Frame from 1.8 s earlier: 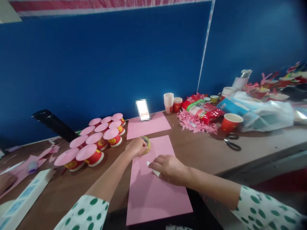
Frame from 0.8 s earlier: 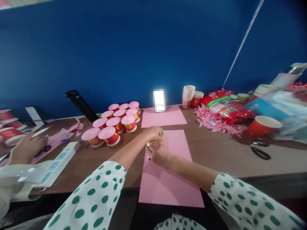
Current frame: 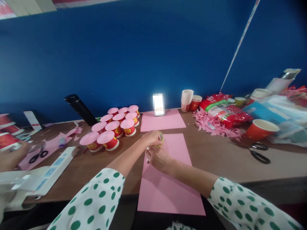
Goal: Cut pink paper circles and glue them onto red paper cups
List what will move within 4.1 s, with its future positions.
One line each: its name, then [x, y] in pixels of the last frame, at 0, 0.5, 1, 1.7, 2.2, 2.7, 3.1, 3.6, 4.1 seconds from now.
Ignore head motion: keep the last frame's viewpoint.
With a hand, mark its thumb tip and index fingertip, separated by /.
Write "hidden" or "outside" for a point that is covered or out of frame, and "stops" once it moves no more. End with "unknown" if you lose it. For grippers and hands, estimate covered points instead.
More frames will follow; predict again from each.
white pen: [148, 155] [151, 157] [153, 157] [161, 157] [168, 151] [173, 144] [177, 138] stops
right hand: [149, 157]/[148, 153] [152, 160]/[152, 157] [153, 161]/[154, 158] [167, 160]/[162, 160] [172, 153]/[164, 151] [174, 145]/[168, 143] [176, 138]/[174, 138] stops

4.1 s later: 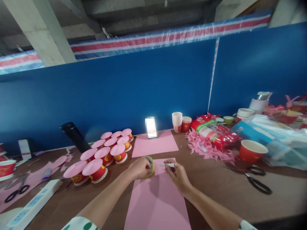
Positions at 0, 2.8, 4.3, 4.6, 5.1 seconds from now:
yellow-green tape roll: [149, 166] [147, 167] hidden [160, 166] [158, 165]
white pen: [168, 165] [154, 176] [195, 206] [191, 193] [169, 154]
right hand: [166, 166]/[164, 164] [155, 168]/[154, 174] [198, 218]/[184, 207] [194, 205]/[183, 196] [165, 171]/[164, 154]

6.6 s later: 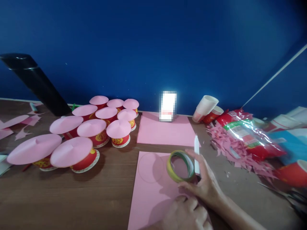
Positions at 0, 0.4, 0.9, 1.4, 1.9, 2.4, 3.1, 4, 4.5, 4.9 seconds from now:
yellow-green tape roll: [181, 166] [181, 168] [181, 168] [181, 168] [181, 168] [180, 175] [179, 174] [185, 176] stops
white pen: [197, 155] [219, 148] [222, 148] [222, 149] [221, 149] [219, 148] [204, 149] stops
pink paper sheet: [162, 197] [162, 197] [162, 197] [160, 202] [152, 209] [165, 215] stops
left hand: [207, 223]/[200, 222] [210, 223]/[203, 219] outside/[201, 198] outside/[200, 202] outside/[184, 224] [195, 193]/[178, 158] [192, 187]/[176, 155] [194, 192]/[177, 154] [193, 189]/[178, 152] [193, 194]/[175, 155]
right hand: [181, 181]/[189, 153] [206, 158]/[213, 144] [210, 158]/[216, 144] [210, 158]/[216, 144] [212, 157]/[215, 144] [211, 155]/[213, 143] [195, 166]/[200, 147] [193, 168]/[197, 149] stops

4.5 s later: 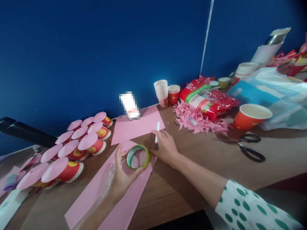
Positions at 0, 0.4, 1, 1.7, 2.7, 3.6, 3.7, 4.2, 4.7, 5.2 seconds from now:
white pen: [157, 132] [157, 132] [159, 131] [149, 141] [145, 147] [146, 147] [146, 146] [147, 146] [148, 144] [148, 147]
pink paper sheet: [113, 188] [113, 188] [116, 194] [141, 197] [146, 183] stops
left hand: [141, 165]/[122, 143] [140, 169]/[120, 146] [124, 207]/[132, 191] [131, 208]/[130, 186] [129, 207]/[129, 184] [129, 206]/[129, 184] [129, 206]/[129, 184] [119, 196]/[129, 185] [135, 170]/[139, 171] [137, 169]/[139, 172]
right hand: [151, 148]/[152, 132] [151, 149]/[152, 132] [156, 137]/[154, 131] [139, 154]/[146, 137] [136, 170]/[140, 145] [137, 170]/[141, 145] [137, 170]/[141, 145] [138, 169]/[142, 145] [144, 165]/[142, 144] [144, 174]/[142, 143]

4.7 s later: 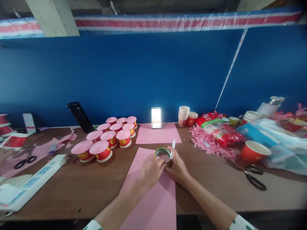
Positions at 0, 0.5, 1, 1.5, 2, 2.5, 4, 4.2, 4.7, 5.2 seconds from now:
white pen: [173, 148] [172, 150] [191, 146] [176, 139] [149, 144] [147, 148] [153, 144] [155, 142] [163, 141] [174, 145]
left hand: [162, 163]/[163, 166] [163, 163]/[163, 167] [169, 162]/[170, 160] [164, 164]/[166, 164] [165, 165]/[166, 167] [166, 164]/[166, 165] [166, 164]/[166, 164] [165, 164]/[165, 164] [164, 163]/[166, 165] [163, 163]/[168, 162]
right hand: [166, 164]/[168, 147] [165, 171]/[169, 146] [184, 149]/[186, 140] [178, 138]/[174, 135] [148, 139]/[151, 143] [144, 144]/[148, 146] [151, 139]/[155, 143] [154, 137]/[158, 141] [163, 136]/[165, 141] [175, 141]/[176, 145]

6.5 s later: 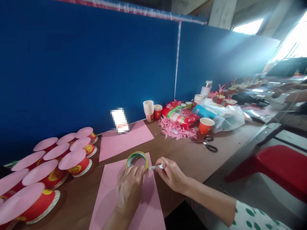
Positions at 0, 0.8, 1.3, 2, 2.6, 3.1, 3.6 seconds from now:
yellow-green tape roll: [137, 163] [140, 164] [139, 167] [137, 169] [138, 168] [139, 167] hidden
white pen: [157, 167] [173, 171] [175, 194] [109, 224] hidden hidden hidden
left hand: [144, 170]/[144, 171] [141, 169]/[141, 159] [138, 176]/[150, 155] [133, 177]/[148, 158] unknown
right hand: [157, 167]/[157, 169] [178, 171]/[175, 173] [179, 194]/[176, 195] outside/[109, 227] [114, 195]/[118, 194] [117, 192]/[120, 192] [120, 189]/[121, 189]

